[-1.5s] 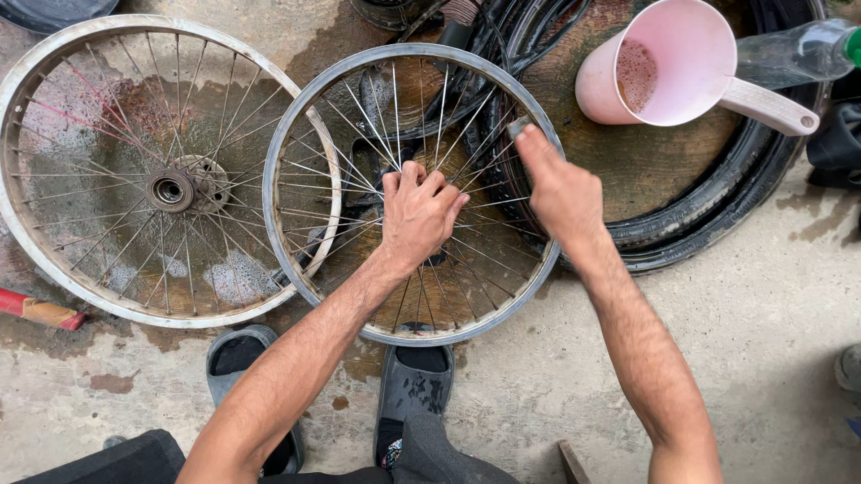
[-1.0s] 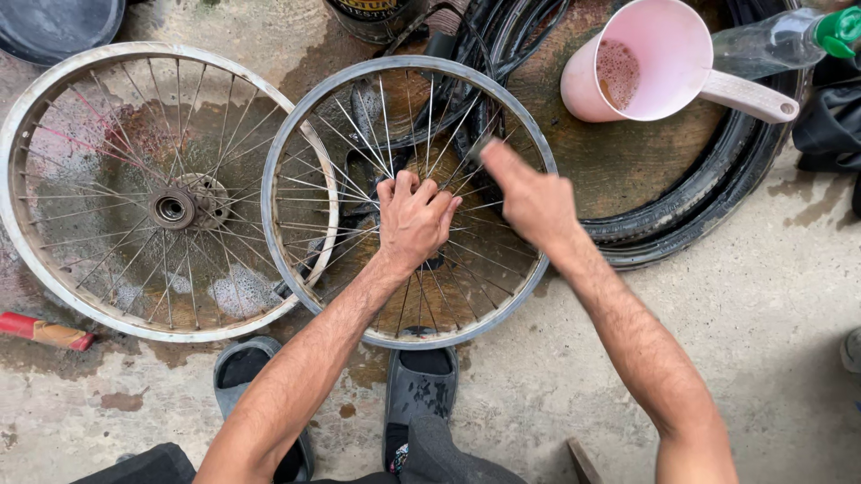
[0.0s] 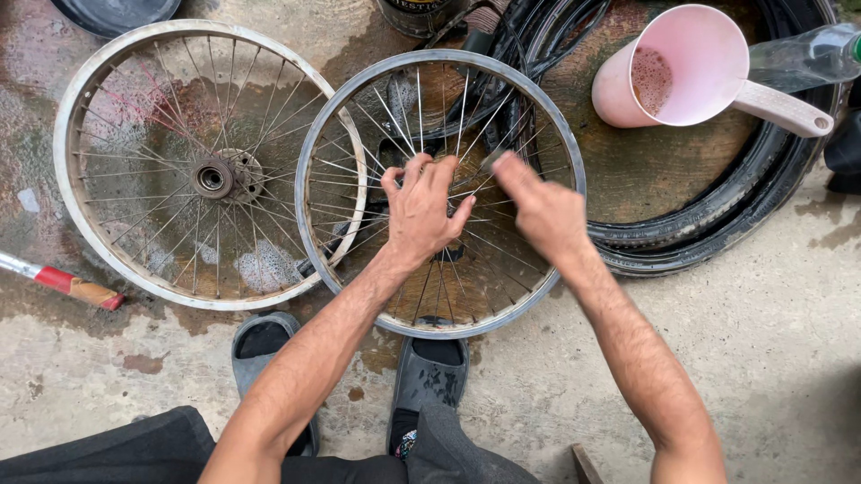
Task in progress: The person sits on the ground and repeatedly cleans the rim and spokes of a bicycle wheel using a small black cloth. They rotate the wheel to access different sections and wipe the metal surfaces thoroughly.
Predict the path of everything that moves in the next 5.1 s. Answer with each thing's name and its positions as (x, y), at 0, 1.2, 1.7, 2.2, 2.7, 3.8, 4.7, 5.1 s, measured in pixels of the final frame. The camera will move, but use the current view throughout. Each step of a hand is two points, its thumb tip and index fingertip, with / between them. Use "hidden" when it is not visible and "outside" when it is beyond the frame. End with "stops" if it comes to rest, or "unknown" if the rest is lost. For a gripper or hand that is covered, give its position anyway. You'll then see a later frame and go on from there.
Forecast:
silver bicycle wheel with slim hub: (440, 194) (430, 189) (444, 192) (426, 194) (433, 184) (440, 183) (447, 153) (446, 164)
small black cloth: (492, 161) (518, 131) (566, 107) (613, 84) (660, 60) hidden hidden hidden
left hand: (471, 200)/(451, 160) (471, 192)/(455, 193) (483, 191)/(468, 166) (523, 125)/(519, 117) (510, 142)/(513, 136) (555, 104)/(542, 65) (595, 21)/outside (581, 25)/outside
right hand: (532, 183)/(497, 159) (533, 187)/(514, 147) (593, 142)/(585, 113) (634, 82)/(633, 77) (656, 77)/(656, 57) (516, 175)/(487, 163) (554, 130)/(531, 105) (550, 138)/(537, 109)

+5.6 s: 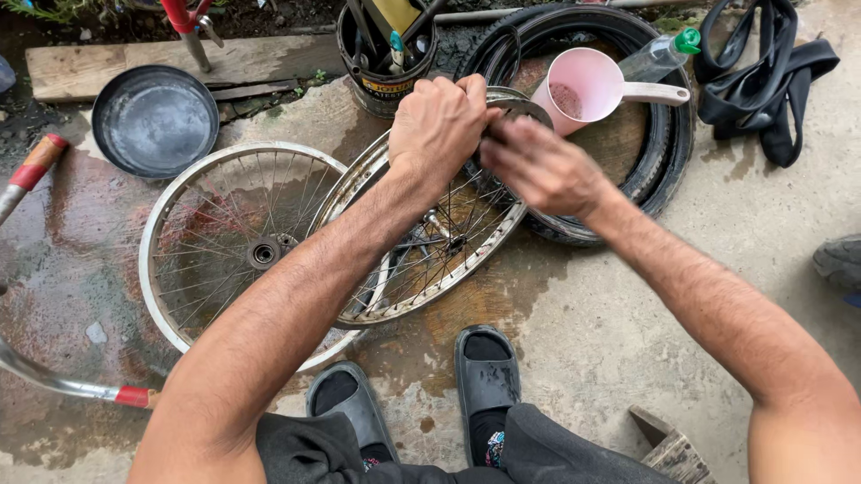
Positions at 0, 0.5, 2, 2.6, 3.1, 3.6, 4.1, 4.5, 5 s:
silver bicycle wheel with slim hub: (430, 212) (428, 218) (421, 248) (417, 245) (423, 250) (435, 238) (448, 229) (454, 229) (456, 220)
small black cloth: hidden hidden (492, 220) (501, 196) (497, 223) (498, 215) (502, 204) (501, 200) (517, 181)
left hand: (497, 114)/(451, 93) (496, 113)/(453, 102) (491, 151)/(461, 143) (491, 153)/(462, 150) (492, 152)/(464, 151) (494, 142)/(464, 138) (501, 139)/(472, 137) (508, 133)/(477, 127) (513, 125)/(481, 123)
right hand: (497, 173)/(487, 161) (491, 190)/(473, 177) (470, 206)/(497, 223) (483, 191)/(500, 209) (472, 214)/(492, 226) (469, 216)/(497, 218) (476, 211)/(501, 204) (479, 212)/(502, 202) (490, 187)/(511, 189)

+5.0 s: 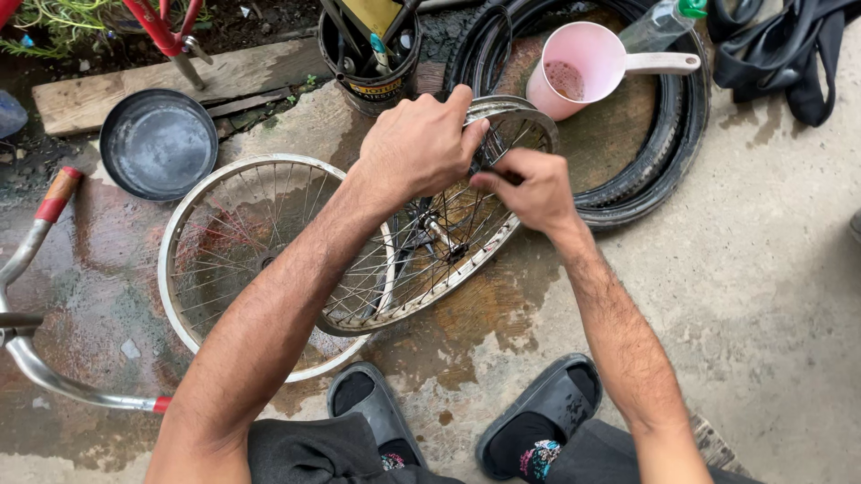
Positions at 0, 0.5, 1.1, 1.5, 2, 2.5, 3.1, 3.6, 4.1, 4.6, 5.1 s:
silver bicycle wheel with slim hub: (433, 222) (444, 206) (452, 208) (474, 226) (482, 247) (465, 299) (428, 339) (431, 343) (429, 344) (426, 357) (423, 357)
small black cloth: (500, 175) (520, 134) (506, 152) (510, 152) (499, 152) (449, 214) (393, 247) (392, 254) (391, 262) (389, 269) (392, 268)
left hand: (484, 120)/(453, 119) (495, 115)/(464, 111) (491, 119)/(456, 118) (497, 131)/(460, 137) (497, 150)/(457, 155) (451, 230)/(412, 233) (396, 294)/(371, 303) (388, 315)/(365, 325) (376, 324)/(361, 330) (384, 326)/(364, 331) (388, 319)/(367, 326)
right hand: (472, 183)/(495, 183) (497, 129)/(509, 140) (483, 146)/(483, 155) (487, 156)/(485, 155) (503, 140)/(490, 121) (451, 218)/(439, 199) (408, 260)/(392, 244) (397, 288)/(381, 271) (391, 295)/(377, 277) (393, 274)/(377, 263) (398, 278)/(385, 267)

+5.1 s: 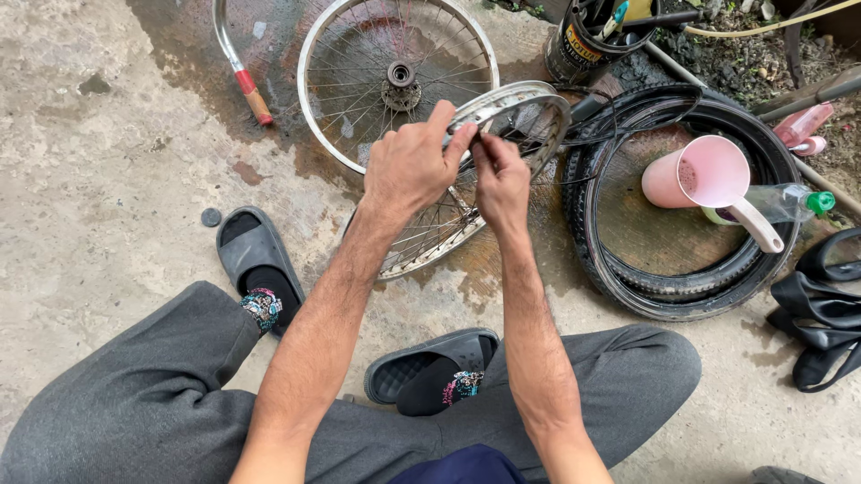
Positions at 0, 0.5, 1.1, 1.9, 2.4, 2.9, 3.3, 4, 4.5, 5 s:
silver bicycle wheel with slim hub: (452, 186) (454, 185) (454, 185) (460, 190) (467, 190) (464, 191) (463, 191) (464, 189) (470, 189) (463, 181)
left hand: (471, 127)/(446, 130) (465, 118)/(441, 121) (470, 114)/(443, 118) (472, 128)/(445, 123) (473, 140)/(448, 128) (476, 138)/(447, 130) (479, 135)/(449, 123) (483, 127)/(451, 118) (490, 117)/(455, 114) (480, 110)/(449, 107)
right hand: (477, 149)/(475, 138) (484, 145)/(479, 128) (480, 152)/(479, 131) (487, 138)/(475, 126) (487, 150)/(474, 143) (492, 146)/(480, 135) (490, 150)/(485, 132) (492, 144)/(488, 125) (488, 152)/(489, 136) (487, 154)/(484, 140)

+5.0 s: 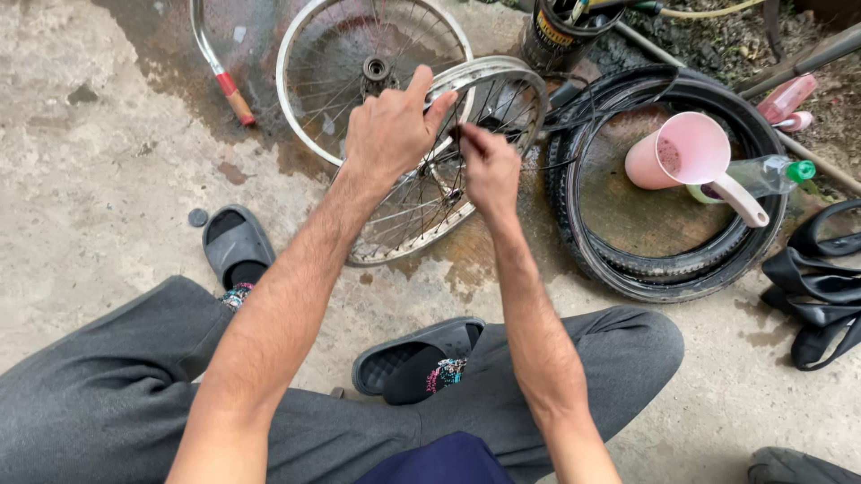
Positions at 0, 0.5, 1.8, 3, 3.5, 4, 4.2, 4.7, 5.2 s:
small black cloth: (457, 134) (465, 134) (471, 136) (482, 123) (460, 158) (464, 154) (486, 135) (491, 142) (494, 138)
left hand: (450, 97)/(421, 95) (462, 105)/(437, 85) (472, 117)/(449, 96) (477, 111)/(447, 92) (471, 101)/(439, 89) (479, 108)/(451, 87) (485, 111)/(457, 92) (493, 116)/(467, 91) (500, 120)/(470, 98)
right hand: (465, 144)/(461, 130) (469, 139)/(459, 125) (481, 133)/(467, 125) (479, 132)/(468, 118) (472, 153)/(466, 138) (474, 155)/(458, 150) (492, 129)/(480, 117) (496, 131)/(487, 120) (495, 135)/(482, 124)

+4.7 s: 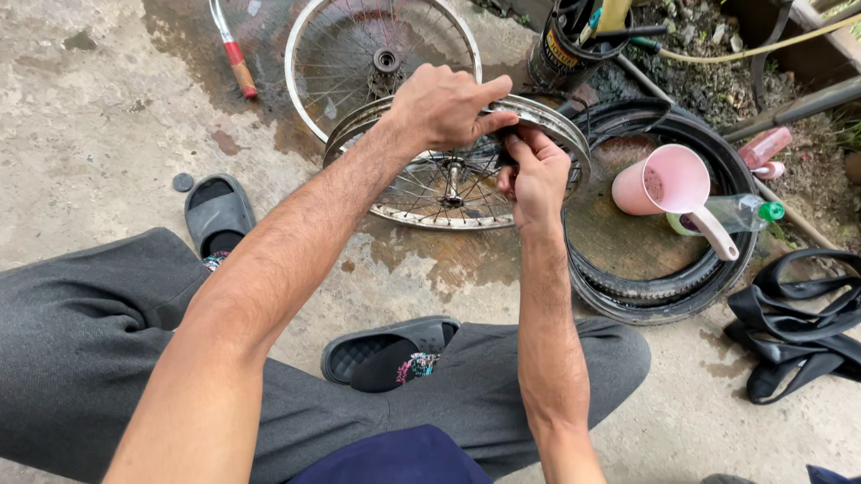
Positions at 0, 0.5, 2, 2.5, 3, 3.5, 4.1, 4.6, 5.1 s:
silver bicycle wheel with slim hub: (455, 164) (457, 163) (456, 199) (404, 216) (344, 204) (293, 189) (275, 183) (279, 180) (273, 176)
small black cloth: (509, 141) (511, 137) (501, 170) (445, 157) (331, 144) (272, 134) (255, 126) (263, 124) (271, 124)
left hand: (515, 115)/(492, 88) (522, 120)/(493, 96) (440, 130)/(406, 106) (373, 133)/(380, 104) (282, 108)/(293, 85) (217, 104)/(233, 81) (202, 102)/(219, 82) (211, 90)/(228, 70) (223, 83)/(242, 65)
right hand: (515, 131)/(507, 120) (513, 135)/(501, 123) (511, 172)/(501, 163) (447, 156)/(442, 146) (314, 150)/(312, 133) (245, 146)/(247, 136) (231, 145)/(231, 139) (237, 130)/(245, 127) (247, 134)/(260, 137)

